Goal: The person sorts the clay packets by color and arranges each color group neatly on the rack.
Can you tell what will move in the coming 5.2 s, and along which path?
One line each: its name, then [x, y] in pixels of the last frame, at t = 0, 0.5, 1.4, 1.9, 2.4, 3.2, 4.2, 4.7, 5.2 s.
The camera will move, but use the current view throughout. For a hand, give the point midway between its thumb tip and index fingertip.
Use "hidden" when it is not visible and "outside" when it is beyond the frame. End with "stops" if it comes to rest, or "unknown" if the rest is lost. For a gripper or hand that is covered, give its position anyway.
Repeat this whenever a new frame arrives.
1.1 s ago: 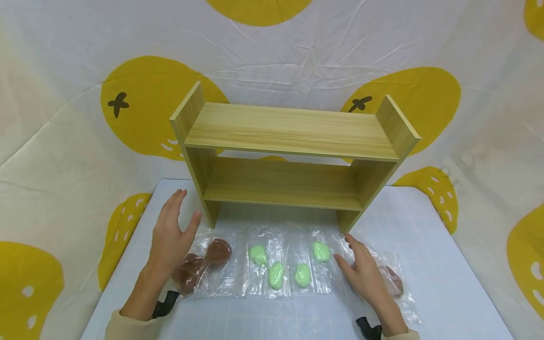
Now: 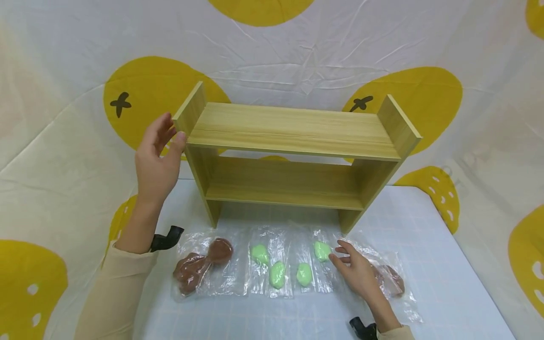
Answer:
left hand: [173, 123] [181, 123] stops
right hand: [334, 250] [334, 254] [331, 261] [330, 262] [332, 258] [331, 261] [322, 249] [320, 248] [319, 244]

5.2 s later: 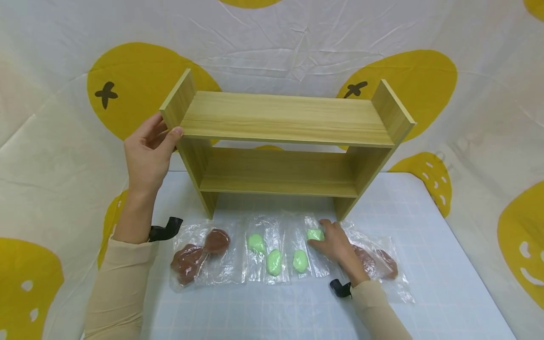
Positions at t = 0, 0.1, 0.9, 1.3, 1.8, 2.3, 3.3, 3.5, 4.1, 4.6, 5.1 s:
green clay packet: [317, 243] [317, 243] [318, 242] [319, 244] [319, 241] [319, 240] [265, 215] [254, 210] [222, 196] [213, 191] [211, 189]
right hand: [314, 233] [314, 231] [312, 231] [317, 231] [321, 236] [320, 235] [267, 217] [255, 213] [220, 207] [207, 202] [209, 220]

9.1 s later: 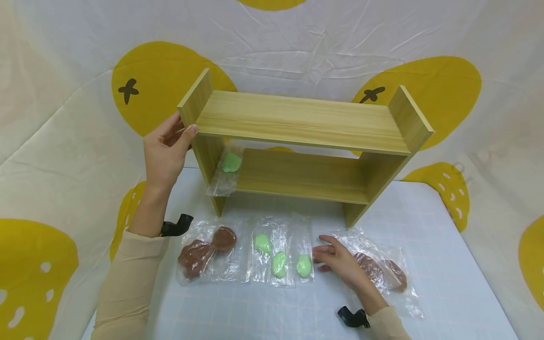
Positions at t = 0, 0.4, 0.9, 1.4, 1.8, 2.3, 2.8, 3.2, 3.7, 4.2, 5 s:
green clay packet: [303, 255] [298, 257] [296, 257] [300, 254] [303, 249] [305, 244] [299, 242] [299, 240] [290, 246] [283, 242] [256, 181]
right hand: [317, 247] [309, 249] [301, 251] [306, 250] [313, 247] [312, 245] [305, 252] [302, 250] [297, 259] [293, 261] [265, 189]

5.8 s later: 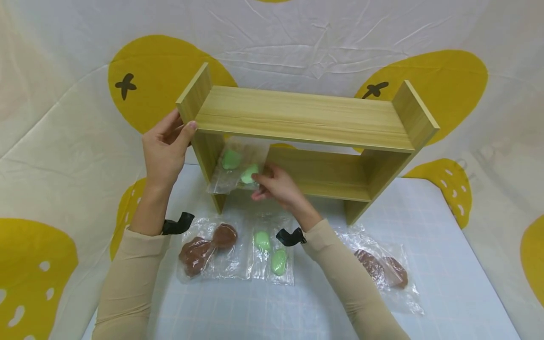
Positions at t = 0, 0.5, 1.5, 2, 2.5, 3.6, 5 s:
right hand: [257, 170] [259, 168] [276, 192] [288, 208] [292, 217] [295, 231] [286, 239]

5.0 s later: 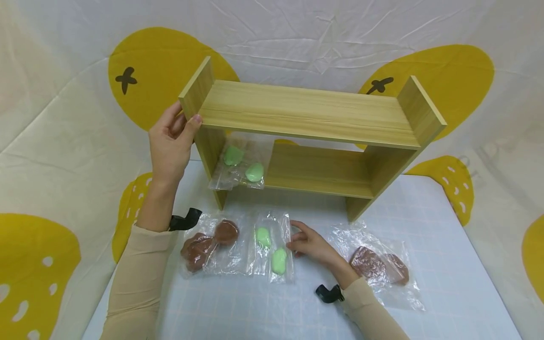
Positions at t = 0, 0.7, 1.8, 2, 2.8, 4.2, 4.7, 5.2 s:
green clay packet: [280, 250] [280, 250] [282, 245] [282, 245] [286, 242] [286, 203] [282, 185] [282, 177]
right hand: [287, 236] [284, 249] [290, 245] [291, 245] [296, 244] [296, 204] [293, 187] [295, 197]

